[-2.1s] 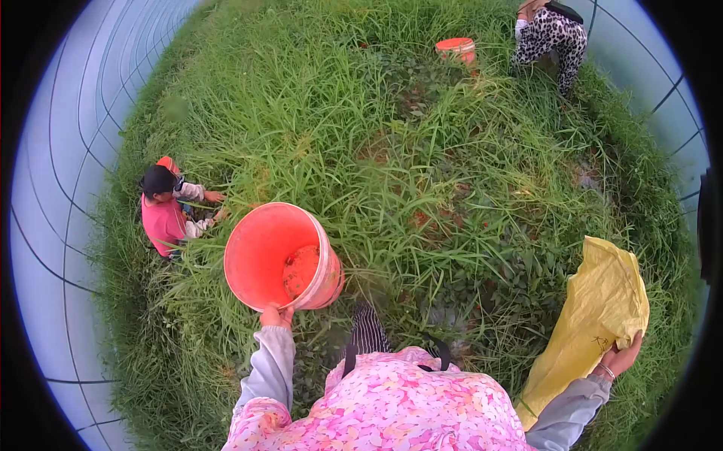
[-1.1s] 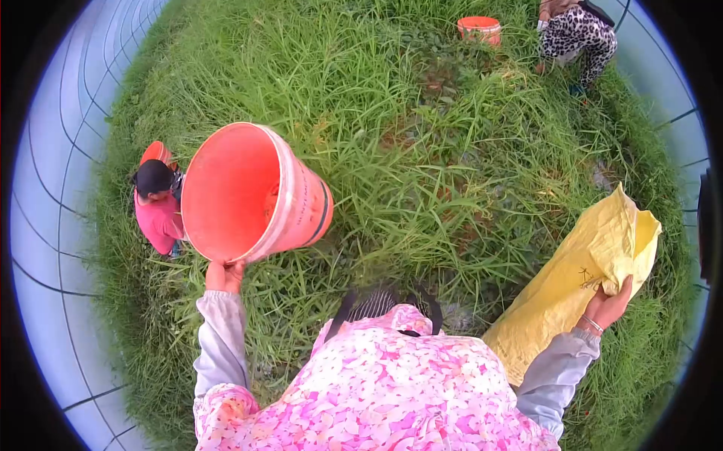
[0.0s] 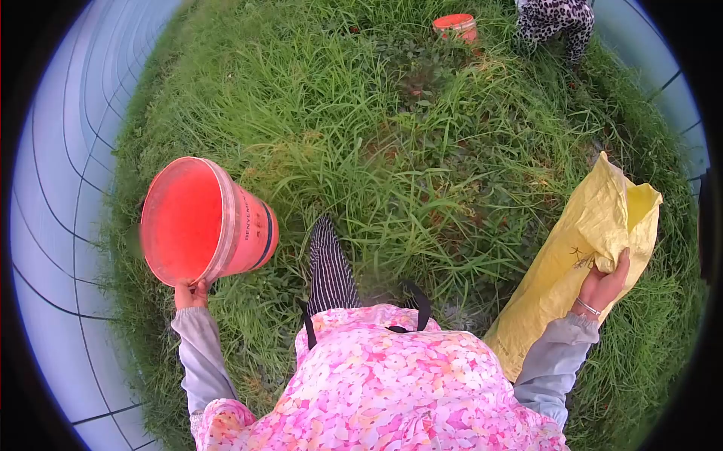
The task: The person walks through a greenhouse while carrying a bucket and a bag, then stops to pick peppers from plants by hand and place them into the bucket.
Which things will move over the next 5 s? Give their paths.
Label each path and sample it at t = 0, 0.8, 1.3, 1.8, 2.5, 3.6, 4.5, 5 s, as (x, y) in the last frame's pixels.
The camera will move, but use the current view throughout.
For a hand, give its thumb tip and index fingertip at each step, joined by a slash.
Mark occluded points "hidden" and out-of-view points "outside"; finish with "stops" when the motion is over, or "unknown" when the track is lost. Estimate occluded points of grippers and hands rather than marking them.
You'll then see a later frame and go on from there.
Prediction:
orange plastic bucket: (208, 223) (286, 175) (298, 203) (300, 212) (300, 212) (300, 212) (290, 213) (296, 219)
yellow woven sack: (582, 262) (558, 203) (539, 187) (486, 174) (556, 251) hidden outside (251, 7)
left hand: (188, 279)/(190, 275) (263, 205)/(267, 203) (293, 225)/(297, 225) (437, 203)/(451, 222) (516, 367)/(521, 363) (465, 270)/(457, 272) (302, 222)/(303, 225) (298, 235)/(300, 237)
right hand: (627, 255)/(624, 243) (597, 192)/(593, 189) (577, 175)/(574, 176) (415, 228)/(414, 218) unknown

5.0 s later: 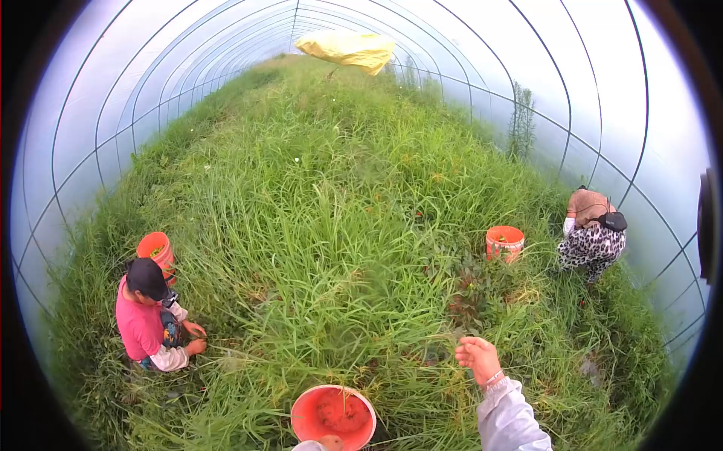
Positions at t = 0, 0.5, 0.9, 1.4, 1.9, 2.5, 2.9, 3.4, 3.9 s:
orange plastic bucket: (333, 418) (358, 427) (372, 430) (390, 439) (367, 422) (365, 434) (403, 443) (424, 444) outside
left hand: (343, 443)/(343, 443) outside outside outside (373, 443)/(368, 437) (369, 427)/(359, 423) (395, 437)/(387, 435) (412, 445)/(406, 443) outside
right hand: (470, 345)/(464, 341) outside outside outside outside outside outside outside outside

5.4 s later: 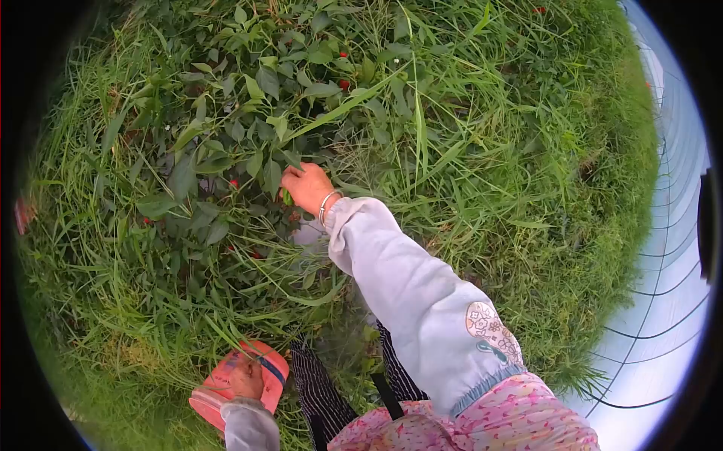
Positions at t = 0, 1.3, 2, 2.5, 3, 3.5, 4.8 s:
orange plastic bucket: (239, 383) (226, 392) stops
left hand: (256, 363)/(251, 359) (397, 92)/(392, 71) (390, 148)/(384, 134) (401, 160)/(403, 139) (379, 143)/(381, 120) (373, 120)/(365, 117) (319, 119)/(312, 120)
right hand: (281, 179)/(283, 181) (377, 266)/(356, 241) (395, 135)/(393, 120) (414, 132)/(409, 125) (414, 135)/(403, 125) (407, 141)/(401, 134) (420, 129)/(415, 126)

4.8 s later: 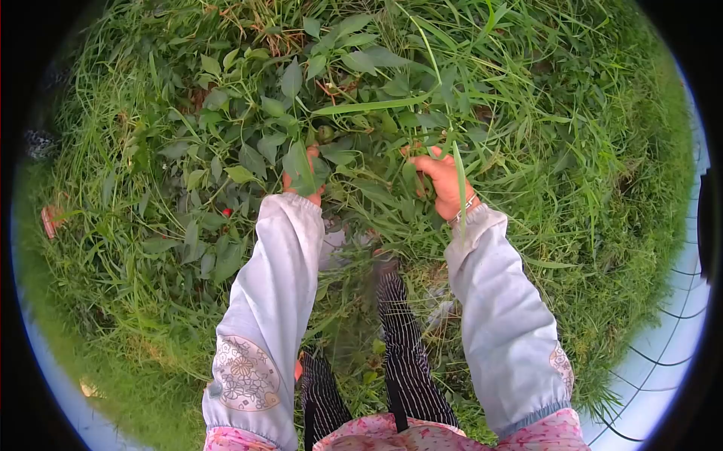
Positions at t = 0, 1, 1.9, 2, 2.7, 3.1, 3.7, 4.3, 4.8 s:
left hand: (309, 147)/(306, 144) (293, 140)/(297, 142) (288, 151)/(291, 144) (293, 157)/(297, 150) (345, 243)/(341, 235) (331, 295)/(329, 285) (226, 313)/(233, 310) (251, 257)/(253, 247) (258, 217)/(258, 207)
right hand: (415, 160)/(414, 153) (407, 165)/(397, 155) (412, 174)/(407, 162) (416, 172)/(411, 161) (284, 251)/(293, 220) (313, 247)/(323, 240) (289, 288)/(282, 272) (271, 349)/(258, 332) (270, 345)/(263, 334)

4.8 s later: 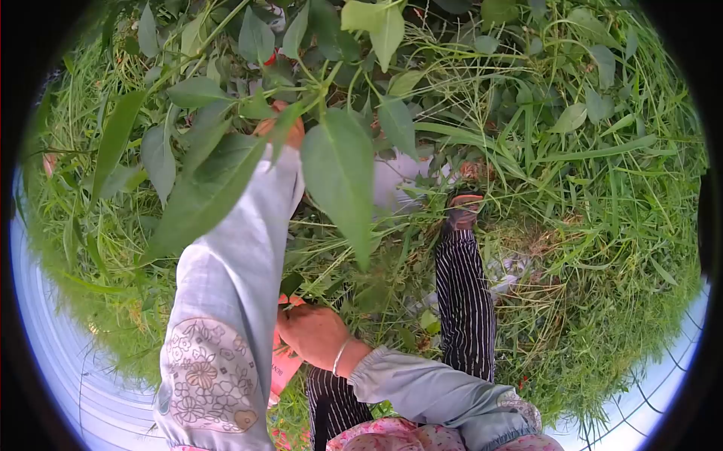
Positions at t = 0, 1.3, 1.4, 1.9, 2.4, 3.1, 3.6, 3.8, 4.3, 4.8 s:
handful of small red and green peppers: hidden hidden (288, 183) (276, 204) (228, 193) (322, 308) (325, 316) (326, 320) (330, 329) (255, 336)
handful of small green and red peppers: hidden (287, 150) (287, 150) (328, 185) (359, 287) (349, 314) (415, 252) (368, 250) hidden hidden
left hand: (293, 119)/(296, 105) (276, 194)/(278, 177) (275, 194)/(277, 178) (260, 212)/(267, 197) (237, 204)/(234, 196) (336, 319)/(336, 294) (352, 341)/(351, 330) (359, 329)/(359, 292) (336, 332)/(319, 295) (277, 348)/(263, 318)
right hand: (290, 331)/(281, 311) (311, 151)/(312, 145) (297, 140)/(305, 136) (315, 155)/(315, 150) (351, 251)/(344, 248) (340, 283)/(340, 285) (419, 215)/(414, 226) (369, 210)/(363, 223) (249, 191)/(250, 172) (248, 217)/(266, 225)

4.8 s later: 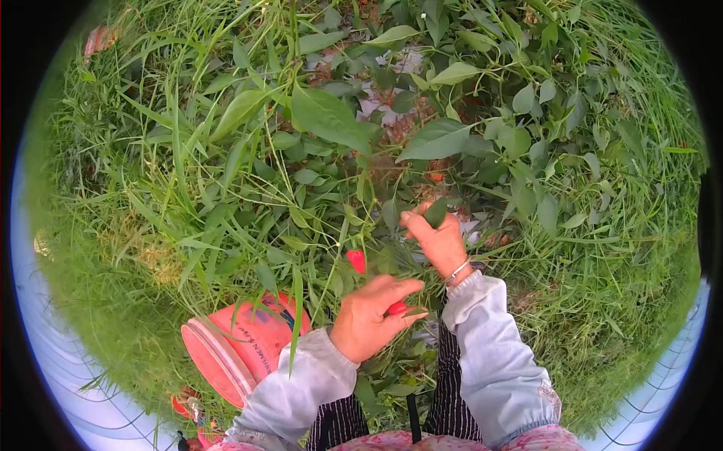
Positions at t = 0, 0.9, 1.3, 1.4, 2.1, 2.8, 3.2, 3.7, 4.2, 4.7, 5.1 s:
orange plastic bucket: (243, 345) (243, 345) (243, 345) (243, 345) (243, 345) (243, 345) (243, 345) (243, 345) (265, 335) (242, 339) (235, 351)
handful of small red and green peppers: (395, 308) (278, 189) (346, 242) (371, 246) (306, 180) (315, 167) (312, 228) hidden hidden hidden (283, 291)
handful of small green and red peppers: hidden hidden hidden hidden hidden hidden hidden hidden (322, 250) (371, 264) hidden
left hand: (418, 318)/(419, 291) (283, 193)/(282, 178) (341, 248)/(340, 230) (366, 248)/(363, 228) (311, 181)/(309, 176) (323, 169)/(315, 161) (313, 232)/(307, 227) (271, 281)/(271, 275) (276, 300)/(272, 294) (273, 300)/(272, 291) (296, 287)/(296, 281)
right hand: (405, 215)/(412, 226) (411, 240)/(403, 226) (430, 227)/(420, 205) (418, 231)/(408, 202) (405, 212)/(409, 206) (402, 215)/(397, 199) (394, 223)/(387, 204) (346, 264)/(340, 242) (315, 239)/(321, 239) (367, 247)/(358, 249) (396, 244)/(384, 247)

